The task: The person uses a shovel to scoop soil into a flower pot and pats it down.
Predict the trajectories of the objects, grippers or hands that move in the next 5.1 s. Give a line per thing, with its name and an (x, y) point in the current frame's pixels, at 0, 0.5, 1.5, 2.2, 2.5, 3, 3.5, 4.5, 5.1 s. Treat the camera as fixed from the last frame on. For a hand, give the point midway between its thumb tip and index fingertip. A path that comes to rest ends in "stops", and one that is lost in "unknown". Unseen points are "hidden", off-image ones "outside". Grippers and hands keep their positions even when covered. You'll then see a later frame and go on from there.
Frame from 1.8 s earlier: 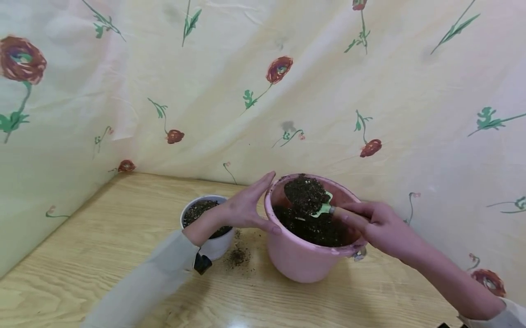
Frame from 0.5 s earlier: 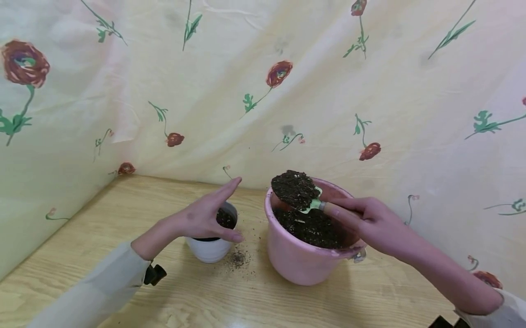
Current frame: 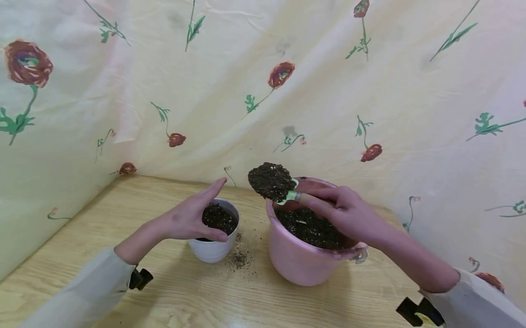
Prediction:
small green garden shovel: (287, 193) (257, 195) (232, 205) (231, 213) (232, 214) (238, 210) (249, 204) (269, 191) (311, 190)
left hand: (236, 205) (220, 205) (207, 213) unknown
right hand: (307, 201) (278, 203) (250, 208) (251, 215) (251, 216) (258, 213) (273, 204) (299, 193) (341, 193)

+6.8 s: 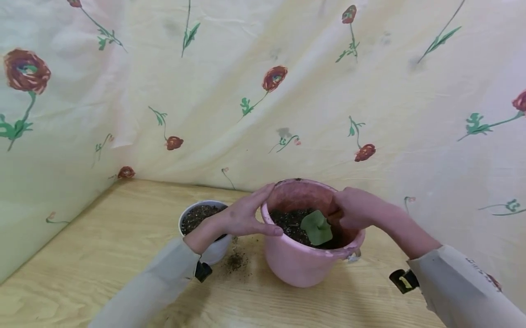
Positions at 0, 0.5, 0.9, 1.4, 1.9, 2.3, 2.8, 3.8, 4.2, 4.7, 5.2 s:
small green garden shovel: (320, 226) (313, 232) (307, 229) (310, 217) (313, 205) (318, 204) (315, 206) (246, 198) (231, 199) (231, 198) (224, 203)
right hand: (341, 223) (332, 232) (327, 228) (330, 216) (337, 209) (343, 208) (341, 214) (270, 207) (250, 204) (248, 199) (251, 209)

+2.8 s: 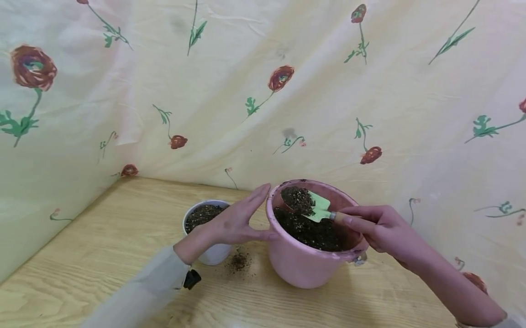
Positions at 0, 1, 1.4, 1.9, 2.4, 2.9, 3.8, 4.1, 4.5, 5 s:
small green garden shovel: (321, 210) (251, 200) (235, 200) (235, 199) (228, 204) (230, 193) (219, 226) (212, 230) (219, 229) (219, 223)
left hand: (282, 208) (219, 211) (209, 214) unknown
right hand: (347, 218) (275, 209) (254, 206) (252, 201) (255, 211) (256, 206) (239, 243) (231, 247) (241, 241) (242, 239)

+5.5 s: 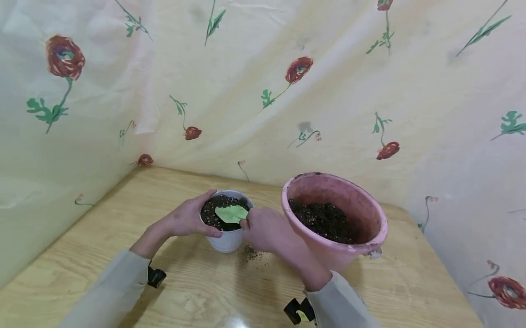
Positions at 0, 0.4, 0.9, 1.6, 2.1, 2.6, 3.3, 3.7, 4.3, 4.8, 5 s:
small green garden shovel: (237, 215) (236, 209) (232, 214) (241, 208) (249, 209) (243, 214) (240, 207) (249, 198) (275, 185) (311, 183) (326, 188)
left hand: (228, 210) (230, 209) (229, 209) (229, 209) (227, 209) (225, 211) (228, 210) (225, 210) (234, 199) (249, 197) (254, 198)
right hand: (257, 230) (256, 225) (257, 225) (277, 206) (278, 209) (271, 208) (269, 210) (277, 207) (307, 194) (341, 186) (361, 191)

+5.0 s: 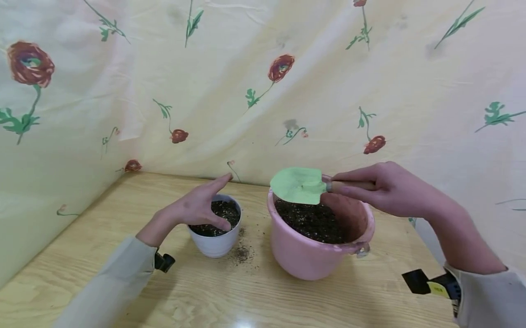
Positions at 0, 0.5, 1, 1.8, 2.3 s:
small green garden shovel: (309, 186) (318, 197) (307, 213) (307, 218) (308, 219)
left hand: (241, 199) (257, 200) (253, 205) (243, 212) (239, 214)
right hand: (343, 188) (349, 198) (330, 212) (330, 216) (329, 219)

